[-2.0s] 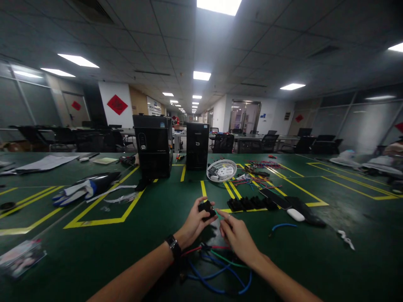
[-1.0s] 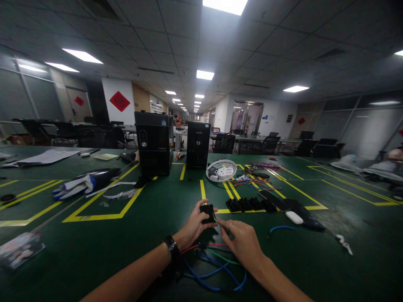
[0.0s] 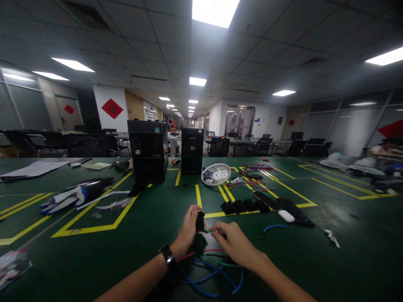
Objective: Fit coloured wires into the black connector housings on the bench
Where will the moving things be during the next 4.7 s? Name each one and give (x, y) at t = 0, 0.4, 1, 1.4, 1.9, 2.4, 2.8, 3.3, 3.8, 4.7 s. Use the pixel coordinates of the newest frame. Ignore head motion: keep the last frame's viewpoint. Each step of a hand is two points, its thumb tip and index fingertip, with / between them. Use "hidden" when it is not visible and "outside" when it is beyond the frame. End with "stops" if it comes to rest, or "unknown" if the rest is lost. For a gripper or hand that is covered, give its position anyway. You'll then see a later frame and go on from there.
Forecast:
black connector housing: (200, 221) (181, 194) (198, 208) (192, 208) stops
black connector housing: (227, 208) (227, 208) (227, 208) (227, 207) (210, 211) (210, 217) (212, 218) (213, 218) (214, 219) (213, 206)
green wire with yellow tip: (219, 261) (255, 264) (227, 271) stops
short blue wire: (273, 226) (273, 226) (269, 237) (258, 225) (259, 265) (246, 261) (233, 256) (221, 233) (222, 234) (220, 228)
left hand: (199, 209)/(204, 212) (174, 186)/(178, 188) (195, 192)/(196, 189) (233, 210)/(227, 202) (222, 222)/(209, 206) (208, 212)/(208, 205) (211, 216)/(214, 206) (212, 216)/(214, 206) (217, 218)/(219, 207) (222, 199)/(223, 198)
right hand: (215, 231)/(211, 235) (205, 265)/(201, 264) (275, 235)/(266, 235) (262, 227)/(257, 227) (229, 220)/(225, 206) (221, 228)/(219, 227) (218, 232)/(220, 235) (220, 229)/(221, 234) (220, 228)/(220, 238) (221, 228)/(220, 245)

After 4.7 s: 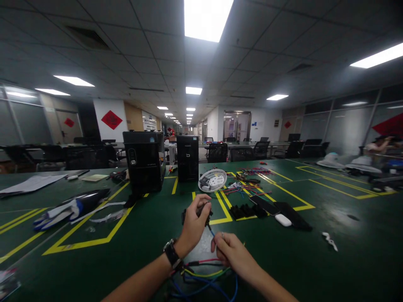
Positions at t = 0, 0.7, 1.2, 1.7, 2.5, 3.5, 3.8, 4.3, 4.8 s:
black connector housing: hidden hidden (235, 211) (232, 210) (213, 219) (177, 227) (177, 227) (177, 228) (181, 233)
red wire: (207, 262) (207, 262) (207, 262) (221, 255) (201, 263) (162, 277) (192, 280) (268, 287) (214, 254)
green wire with yellow tip: (208, 277) (208, 277) (208, 277) (218, 243) (212, 273) (225, 261) (246, 261) (250, 247) (250, 247)
short blue wire: (212, 234) (206, 259) (208, 258) (213, 258) (216, 275) (228, 264) (243, 250) (263, 256) (263, 256)
yellow wire: (201, 275) (201, 275) (201, 275) (201, 275) (201, 275) (200, 267) (200, 265) (208, 269) (216, 274)
long blue wire: (196, 291) (196, 291) (196, 291) (196, 291) (196, 291) (173, 283) (244, 266) (226, 288) (226, 288)
left hand: (211, 204)/(214, 203) (192, 191)/(195, 193) (186, 204)/(186, 200) (207, 257)/(213, 258) (199, 220)/(201, 214) (177, 211)/(185, 212) (178, 211)/(185, 212) (175, 211)/(184, 215) (178, 215)/(191, 219)
right hand: (212, 234)/(212, 252) (206, 239)/(203, 221) (202, 218)/(199, 206) (233, 213)/(233, 205) (214, 218)/(213, 215) outside/(175, 272) (214, 284)/(205, 283) (194, 293)/(189, 295) (212, 229)/(205, 240)

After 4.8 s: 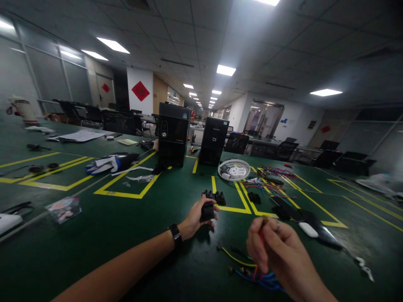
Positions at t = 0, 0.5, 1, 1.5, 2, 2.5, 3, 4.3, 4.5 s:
black connector housing: (219, 198) (219, 198) (219, 198) (219, 198) (219, 198) (219, 198) (219, 198) (240, 204) (240, 204)
black connector housing: (207, 212) (214, 213) (219, 211) (221, 214) (221, 218) (185, 194) (196, 210) (208, 196) (208, 196)
red wire: (260, 247) (267, 248) (272, 248) (276, 248) (273, 251) (243, 217) (217, 251) stops
green wire with yellow tip: (284, 249) (284, 249) (284, 249) (284, 249) (284, 249) (284, 249) (284, 249) (315, 262) outside
short blue wire: (299, 263) (299, 263) (299, 263) (299, 263) (299, 263) (299, 263) (299, 263) (349, 260) (351, 262)
long blue wire: (261, 281) (261, 281) (261, 281) (261, 281) (261, 281) (261, 281) (261, 281) (336, 285) (337, 283)
left hand: (205, 195)/(215, 202) (209, 195)/(222, 201) (215, 195)/(226, 199) (219, 201)/(229, 207) (223, 205)/(230, 212) (184, 186)/(187, 185) (203, 195)/(203, 198) (243, 211)/(240, 197) (255, 204)/(250, 191)
right hand: (262, 223)/(251, 231) (234, 217)/(232, 222) (226, 221)/(230, 229) (224, 221)/(228, 235) (220, 227)/(219, 241) (245, 224)/(236, 235) (168, 301)/(169, 269) (334, 294)/(318, 276) (316, 264)/(309, 254)

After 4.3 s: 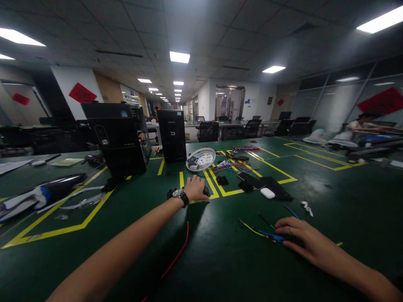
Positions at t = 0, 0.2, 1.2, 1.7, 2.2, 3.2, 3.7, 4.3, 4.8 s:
black connector housing: (222, 180) (222, 180) (177, 191) (177, 212) (176, 214) (146, 181) (191, 203) (205, 189) (203, 190)
green wire with yellow tip: (268, 222) (335, 247) (238, 225) (219, 219) (228, 226) (212, 235) (186, 261) stops
short blue wire: (290, 211) (291, 212) (299, 222) stops
long blue wire: (277, 238) (277, 237) (301, 276) stops
left hand: (210, 198)/(207, 185) (221, 187)/(216, 175) (173, 192)/(176, 182) (174, 215)/(180, 197) (178, 224)/(182, 200) (143, 177)/(150, 174) (189, 184)/(198, 191) (169, 198)/(170, 188) (164, 193)/(166, 186)
right hand: (285, 242)/(274, 232) (271, 223)/(267, 216) (209, 183)/(213, 188) (182, 211)/(191, 218) (182, 216)/(193, 224) (172, 237)/(176, 257) (192, 211)/(186, 190) (208, 193)/(206, 179) (222, 191)/(220, 184)

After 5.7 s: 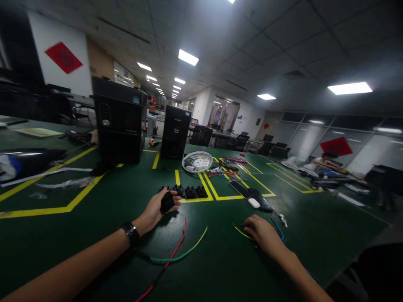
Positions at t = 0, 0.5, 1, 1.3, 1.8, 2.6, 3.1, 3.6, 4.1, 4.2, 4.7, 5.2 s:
black connector housing: (167, 202) (166, 198) (170, 200) (170, 201) (171, 206) (161, 193) (168, 191) (163, 191) (184, 198) (174, 197) (173, 194) (177, 198)
red wire: (171, 258) (171, 258) (171, 258) (171, 258) (171, 258) (163, 264) (169, 251) stops
green wire with yellow tip: (176, 258) (176, 258) (176, 258) (176, 258) (176, 258) (161, 271) (166, 260) stops
short blue wire: (278, 228) (203, 228) (206, 215) (211, 217) (216, 219) (166, 276) (175, 258) stops
blue wire: hidden (223, 237) (223, 237) (223, 237) (223, 237) (223, 237) (223, 237) (223, 237) (221, 249) (221, 255) (225, 250) hidden
left hand: (169, 189)/(176, 192) (158, 184)/(171, 190) (166, 184)/(176, 191) (172, 187)/(177, 191) (176, 194)/(178, 200) (160, 177)/(169, 182) (174, 188)/(174, 180) (167, 194)/(167, 187) (187, 204)/(185, 192) (180, 203)/(177, 189) (179, 200)/(176, 188) (185, 207)/(178, 193)
right hand: (248, 227)/(245, 227) (202, 206)/(205, 206) (173, 205)/(181, 210) (174, 206)/(182, 210) (172, 213)/(177, 222) (166, 228)/(164, 204) (215, 196)/(210, 185) (219, 220)/(212, 206) (225, 238)/(218, 242) (228, 237)/(218, 241) (210, 224)/(206, 218) (185, 202)/(189, 203)

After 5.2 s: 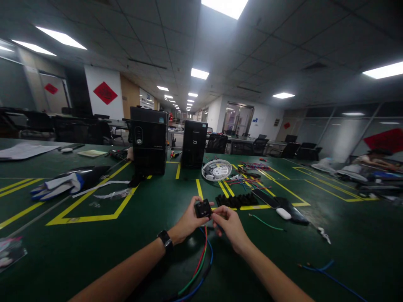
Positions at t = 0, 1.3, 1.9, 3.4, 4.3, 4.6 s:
black connector housing: (203, 209) (209, 216) (209, 215) (221, 197) hidden hidden
black connector housing: (221, 200) (221, 200) (221, 200) (229, 202) (216, 207) (215, 208)
left hand: (211, 218)/(203, 204) (209, 226)/(211, 217) (208, 199)/(214, 208) (225, 202)/(221, 196) (228, 217)/(219, 195) (228, 216)/(217, 193)
right hand: (210, 213)/(214, 215) (214, 217)/(220, 214) (213, 218)/(216, 230) (242, 207)/(237, 206) (228, 211)/(228, 213) (230, 210)/(229, 212)

